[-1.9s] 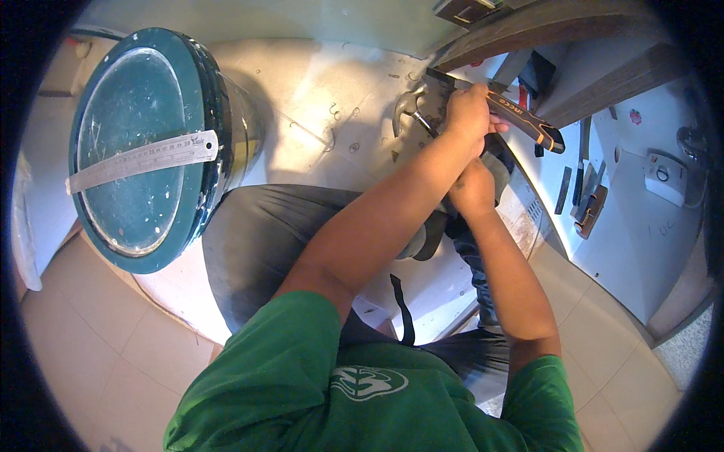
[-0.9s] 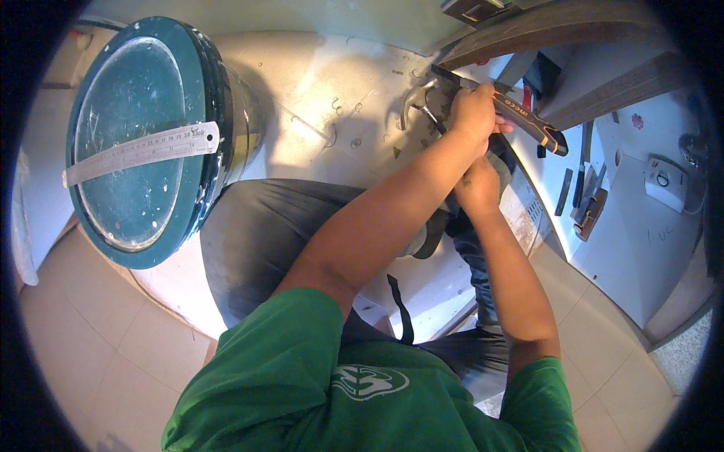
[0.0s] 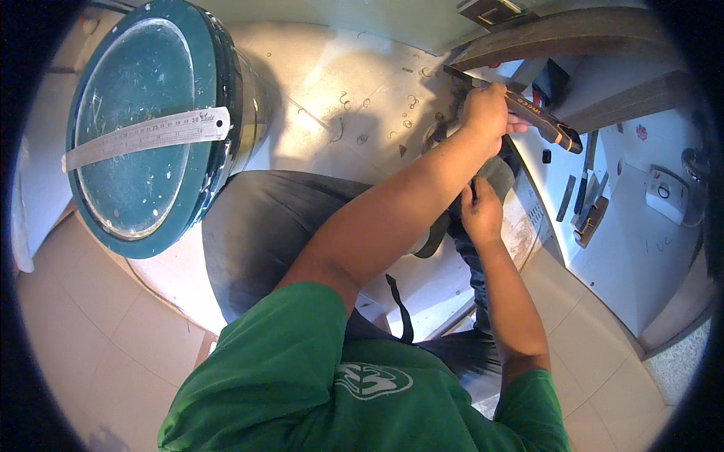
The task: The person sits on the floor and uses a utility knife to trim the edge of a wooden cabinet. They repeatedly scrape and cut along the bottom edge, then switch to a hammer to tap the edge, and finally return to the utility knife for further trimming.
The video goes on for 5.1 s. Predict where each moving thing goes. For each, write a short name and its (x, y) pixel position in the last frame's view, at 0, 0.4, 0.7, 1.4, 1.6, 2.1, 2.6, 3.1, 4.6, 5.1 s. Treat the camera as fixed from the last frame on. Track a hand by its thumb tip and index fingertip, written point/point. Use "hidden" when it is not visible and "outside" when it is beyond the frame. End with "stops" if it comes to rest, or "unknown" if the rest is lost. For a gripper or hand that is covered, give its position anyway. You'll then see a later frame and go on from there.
black and orange utility knife: (516, 103) (516, 104) (495, 108) (411, 93) (415, 85) (404, 65) (400, 59) (407, 60) (477, 129) (492, 121)
claw hammer: (464, 169) (464, 171) (467, 181) (474, 127) (479, 121) (467, 116) (460, 114) (465, 116) (449, 235) (439, 233)
left hand: (500, 82)/(514, 93) (500, 85)/(512, 96) (478, 83)/(482, 92) (401, 45)/(404, 61) (401, 33)/(407, 51) (396, 9)/(393, 21) (390, 4)/(387, 19) (399, 9)/(397, 24) (476, 111)/(477, 119) (487, 99)/(491, 107)
right hand: (461, 183)/(471, 183) (462, 185)/(472, 187) (464, 192)/(474, 196) (483, 143)/(498, 150) (482, 134)/(497, 143) (471, 128)/(485, 137) (462, 124)/(477, 133) (469, 128)/(483, 138) (452, 248)/(459, 257) (440, 246)/(446, 256)

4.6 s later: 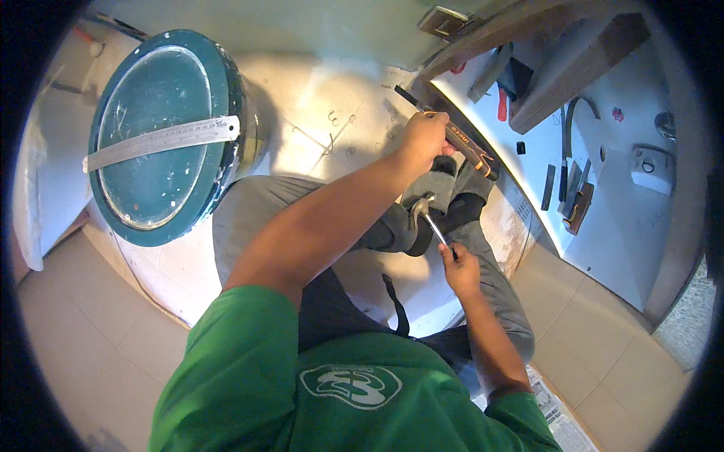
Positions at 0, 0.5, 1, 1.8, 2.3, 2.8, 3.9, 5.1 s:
black and orange utility knife: (450, 131) (463, 121) (469, 113) (473, 109) stops
claw hammer: (438, 234) (429, 233) (429, 234) (428, 233) (428, 232) (429, 233) (434, 202) (428, 149)
left hand: (447, 115)/(449, 122) (456, 102)/(461, 109) (460, 94)/(467, 103) (462, 90)/(473, 100) stops
right hand: (442, 246)/(450, 254) (431, 245)/(438, 254) (431, 244)/(437, 252) (430, 244)/(437, 254) (430, 244)/(437, 252) (431, 244)/(437, 251) (433, 207)/(439, 211) (434, 163)/(442, 164)

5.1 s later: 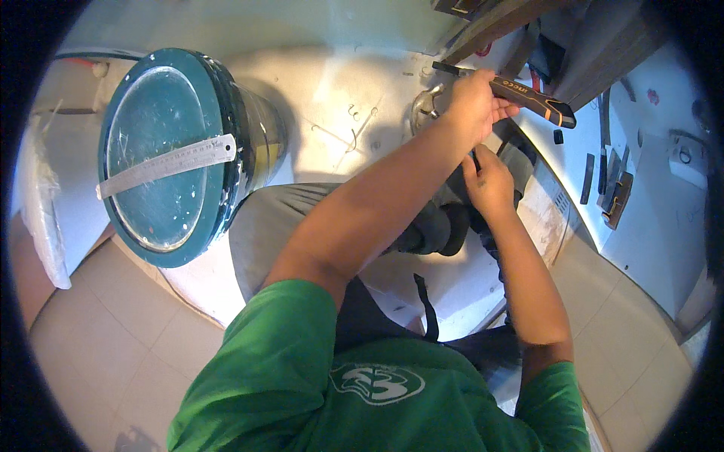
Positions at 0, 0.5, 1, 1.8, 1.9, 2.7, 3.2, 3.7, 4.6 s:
claw hammer: (457, 140) (442, 123) (441, 131) (441, 123) (437, 130) (437, 129) (448, 116) (439, 128) (442, 121)

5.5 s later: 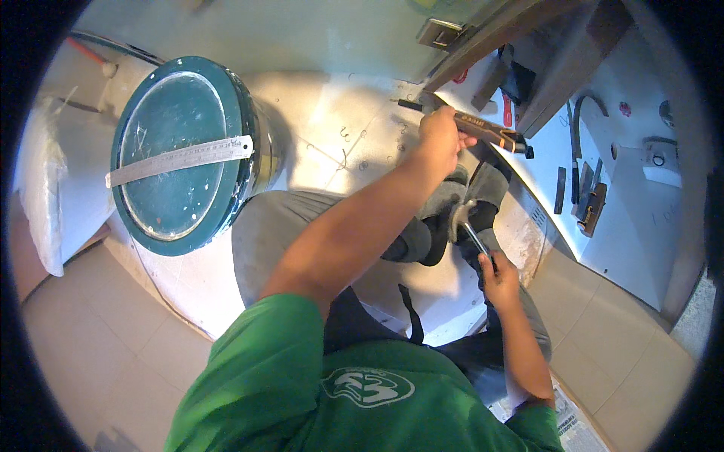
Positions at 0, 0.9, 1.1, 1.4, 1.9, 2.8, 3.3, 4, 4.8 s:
black and orange utility knife: (466, 124) (487, 175) (505, 160) (504, 166) (516, 153) (499, 203) (499, 198) (497, 198) (489, 201)
claw hammer: (478, 243) (563, 157) (559, 151) (562, 158) (542, 159) stops
left hand: (453, 108)/(463, 112) (498, 176)/(490, 177) (510, 160)/(503, 164) (504, 159)/(500, 165) (457, 122)/(475, 140) (426, 90)/(428, 92) (428, 97)/(426, 97) (435, 96)/(431, 98) (434, 93)/(428, 96)
right hand: (482, 257)/(488, 261) (556, 168)/(559, 172) (553, 164)/(559, 163) (559, 167)/(565, 164) (510, 183)/(515, 150) (485, 221)/(494, 201) (484, 219)/(492, 197) (482, 220)/(490, 200) (475, 221)/(483, 200)

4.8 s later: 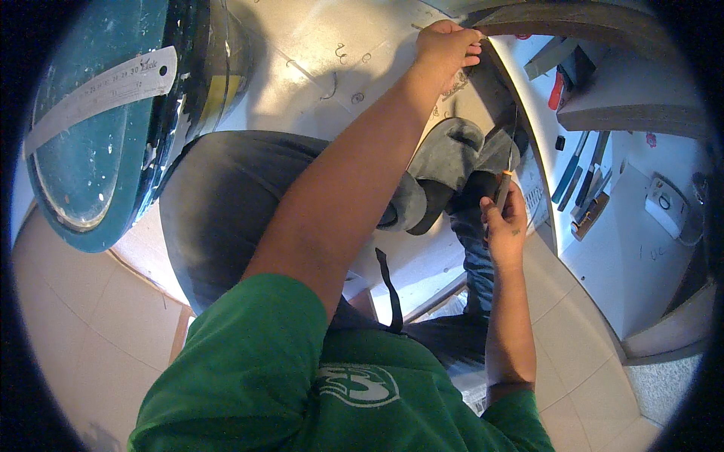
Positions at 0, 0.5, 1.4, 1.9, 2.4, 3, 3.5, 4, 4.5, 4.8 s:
black and orange utility knife: (506, 181) (510, 178) (507, 178) (506, 177) (533, 142) (552, 106) (547, 143) (542, 146) (524, 241) (528, 312)
right hand: (484, 199)/(498, 176) (488, 198)/(502, 175) (486, 197)/(500, 175) (485, 196)/(499, 174) (522, 157)/(524, 138) (553, 128)/(560, 93) (544, 164)/(555, 134) (538, 166)/(549, 136) (518, 257)/(531, 233) (519, 321)/(539, 301)

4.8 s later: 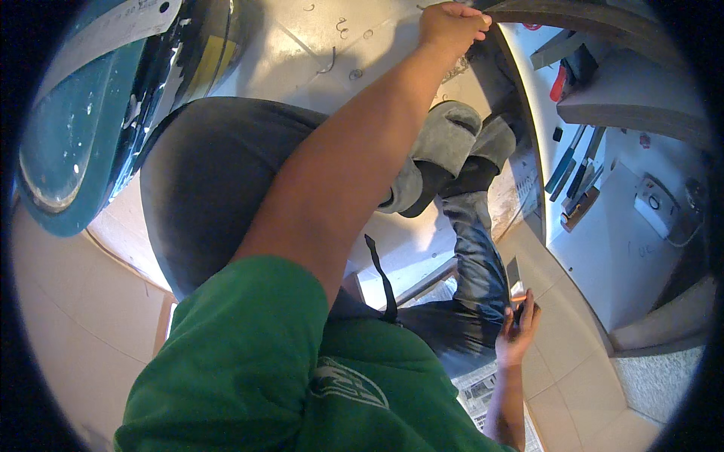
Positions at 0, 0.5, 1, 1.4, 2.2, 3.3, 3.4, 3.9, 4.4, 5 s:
black and orange utility knife: (519, 301) (503, 304) (501, 304) (501, 303) (500, 302) (501, 302) (501, 302) (544, 202) (551, 90) (549, 74)
left hand: (484, 19)/(480, 19) (489, 22)/(486, 22) (493, 29)/(488, 28) (492, 27)/(486, 22) (488, 26)/(481, 19) (487, 28)/(484, 24) (485, 25)/(481, 22) (486, 29)/(482, 22) (486, 34)/(486, 25) (487, 36)/(485, 28)
right hand: (510, 309)/(530, 290) (495, 313)/(516, 297) (494, 313)/(514, 296) (494, 311)/(515, 295) (494, 311)/(514, 295) (494, 311)/(514, 295) (494, 311)/(515, 295) (531, 221)/(552, 196) (555, 105)/(562, 89) (553, 89)/(555, 75)

